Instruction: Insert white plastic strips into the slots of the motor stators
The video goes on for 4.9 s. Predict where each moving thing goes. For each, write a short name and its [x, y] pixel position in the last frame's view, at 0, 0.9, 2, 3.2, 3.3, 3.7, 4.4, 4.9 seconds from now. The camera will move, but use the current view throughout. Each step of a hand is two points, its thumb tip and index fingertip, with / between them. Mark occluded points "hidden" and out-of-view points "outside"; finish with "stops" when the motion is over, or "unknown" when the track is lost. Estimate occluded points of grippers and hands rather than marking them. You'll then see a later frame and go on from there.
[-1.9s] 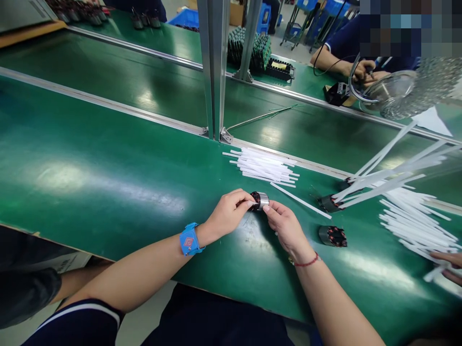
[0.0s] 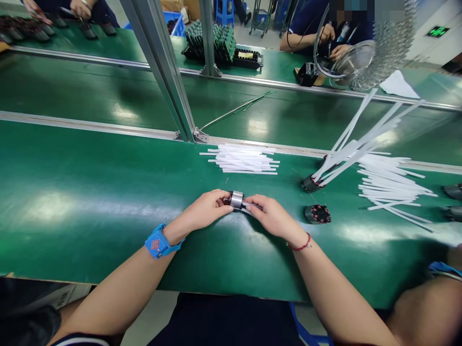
white plastic strip: [249, 205] [251, 207] [248, 208] [261, 220] [261, 219] hidden hidden hidden
white plastic strip: hidden hidden hidden [268, 202] [258, 204] hidden hidden hidden
left hand: [233, 207]/[234, 201] [230, 198]/[230, 206] [237, 206]/[235, 205] [237, 208]/[234, 204] [237, 208]/[234, 205] [229, 208]/[236, 205] [226, 209]/[231, 209] [227, 199]/[231, 204]
right hand: [248, 207]/[241, 207] [242, 209]/[240, 207] [251, 209]/[240, 205] [268, 206]/[263, 207] [264, 210]/[259, 214] [246, 206]/[242, 216] [240, 211]/[240, 213] [239, 207]/[236, 208]

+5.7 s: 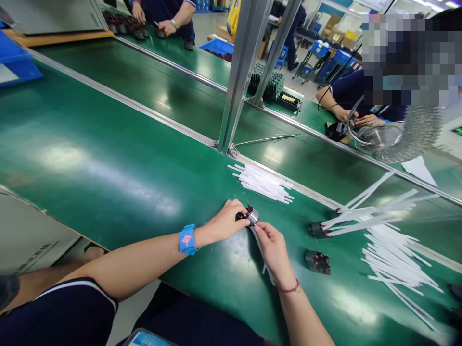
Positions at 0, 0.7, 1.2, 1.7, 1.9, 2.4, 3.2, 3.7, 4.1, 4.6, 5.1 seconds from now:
metal motor stator: [251, 215] [245, 204] [244, 210] [245, 213] [245, 215] [250, 214] [251, 213] [249, 213] [247, 213] [246, 211] [249, 215]
white plastic strip: hidden [255, 190] [266, 219] [254, 220] hidden hidden hidden hidden hidden hidden hidden
white plastic strip: hidden hidden [267, 196] [267, 196] [267, 196] [267, 196] [267, 196] [267, 196] [261, 193] [271, 207] [264, 218]
left hand: [248, 221]/[248, 219] [244, 211]/[241, 212] [242, 215]/[241, 211] [237, 215]/[241, 216] [233, 215]/[241, 218] [245, 211]/[244, 219] [250, 221]/[251, 219] [248, 220]/[245, 220] [243, 216]/[241, 215] [244, 215]/[242, 211] [242, 219]/[246, 217]
right hand: [254, 226]/[251, 227] [259, 190]/[257, 191] [274, 226]/[265, 219] [253, 221]/[247, 218] [250, 222]/[245, 225] [252, 221]/[249, 221] [253, 225]/[252, 227] [262, 226]/[251, 219] [263, 197]/[261, 196] [276, 211]/[270, 207] [264, 223]/[260, 231]

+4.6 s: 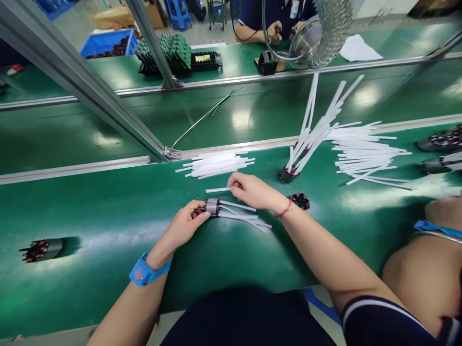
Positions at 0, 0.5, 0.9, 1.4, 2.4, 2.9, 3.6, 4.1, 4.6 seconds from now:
white plastic strip: [227, 189] [227, 203] hidden hidden hidden hidden hidden hidden hidden
white plastic strip: hidden hidden hidden hidden hidden [212, 180] [222, 208] hidden hidden
left hand: [209, 213]/[210, 208] [210, 217]/[215, 211] [208, 216]/[214, 217] [208, 211]/[213, 215] [214, 218]/[211, 219] [208, 212]/[208, 213] [207, 215]/[210, 212] stops
right hand: [233, 189]/[228, 189] [229, 207]/[231, 216] [220, 215]/[223, 216] [223, 213]/[223, 212] [226, 206]/[223, 204] [217, 179]/[218, 179] [223, 209]/[221, 211] [216, 211]/[220, 210] [219, 215]/[223, 215]

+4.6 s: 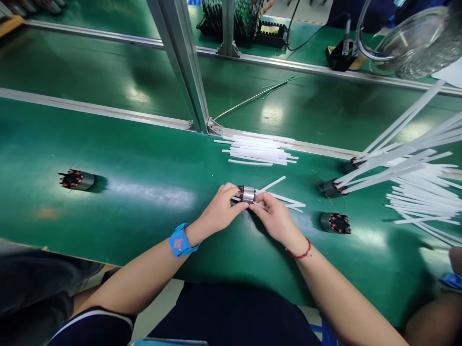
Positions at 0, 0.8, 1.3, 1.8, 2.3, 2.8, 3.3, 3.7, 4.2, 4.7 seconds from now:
metal motor stator: [246, 194] [239, 185] [327, 194] [328, 192] stops
metal motor stator: [78, 180] [78, 180] [78, 180] [58, 187] [215, 203] [242, 199] [244, 200] [246, 203] stops
white plastic strip: hidden hidden hidden [252, 164] [249, 167] [260, 206] [262, 208] [264, 215] [268, 224] [272, 235]
left hand: [247, 204]/[245, 201] [236, 184]/[245, 186] [191, 161]/[186, 148] [105, 182]/[94, 177] [220, 208]/[220, 207] [240, 199]/[242, 198] [236, 201]/[243, 199] [236, 205]/[241, 208] [239, 204]/[243, 209] [239, 203]/[244, 211]
right hand: [251, 205]/[254, 207] [269, 198]/[271, 185] [318, 194]/[325, 184] unknown

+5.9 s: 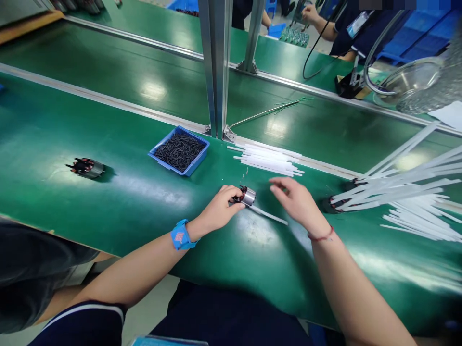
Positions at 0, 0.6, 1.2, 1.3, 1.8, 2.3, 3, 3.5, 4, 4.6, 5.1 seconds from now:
white plastic strip: [269, 215] [267, 211] [264, 222] [263, 225] [266, 228] [261, 225] [262, 218] [265, 215] hidden hidden hidden
white plastic strip: hidden [263, 177] [252, 202] hidden hidden hidden [272, 219] [274, 213] hidden hidden hidden
white plastic strip: hidden hidden hidden hidden hidden hidden [258, 171] [270, 180] [256, 204] hidden hidden
left hand: [244, 206]/[243, 203] [240, 202]/[236, 202] [234, 203]/[238, 203] [234, 201]/[237, 204] [241, 199]/[242, 204] [243, 206]/[242, 202] [241, 203]/[240, 202] [234, 199]/[235, 205] [236, 199]/[239, 197] [237, 199]/[241, 204] [236, 194]/[239, 205]
right hand: [271, 190]/[265, 183] [270, 179]/[266, 177] [253, 201]/[246, 205] [251, 204]/[249, 210] [250, 205]/[251, 207] [257, 209]/[247, 205] [263, 172]/[263, 169] [278, 185]/[272, 182] [260, 205]/[253, 205] [254, 202]/[249, 204] [248, 203]/[251, 207]

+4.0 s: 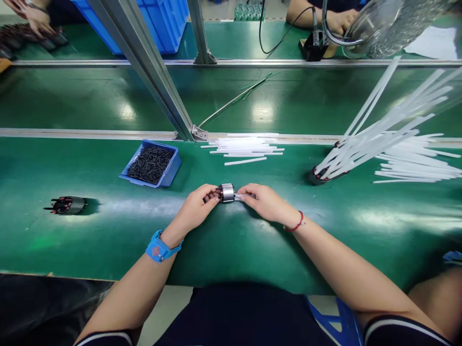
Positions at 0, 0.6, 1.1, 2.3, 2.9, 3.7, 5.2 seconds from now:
metal motor stator: [227, 193] [226, 192] [224, 191] [221, 195] [220, 196] [223, 193] [217, 190]
white plastic strip: [245, 161] [245, 161] [245, 161] [240, 165] [239, 197] hidden hidden
left hand: [218, 197]/[221, 194] [218, 197]/[224, 200] [214, 192]/[220, 202] [212, 205]/[219, 199] [215, 201]/[218, 202] [213, 194]/[217, 202] [217, 194]/[215, 197]
right hand: [243, 196]/[237, 198] [235, 195]/[232, 198] [227, 198]/[234, 201] [244, 165]/[243, 166] [246, 198]/[241, 202] [227, 197]/[233, 200] [247, 168]/[246, 170]

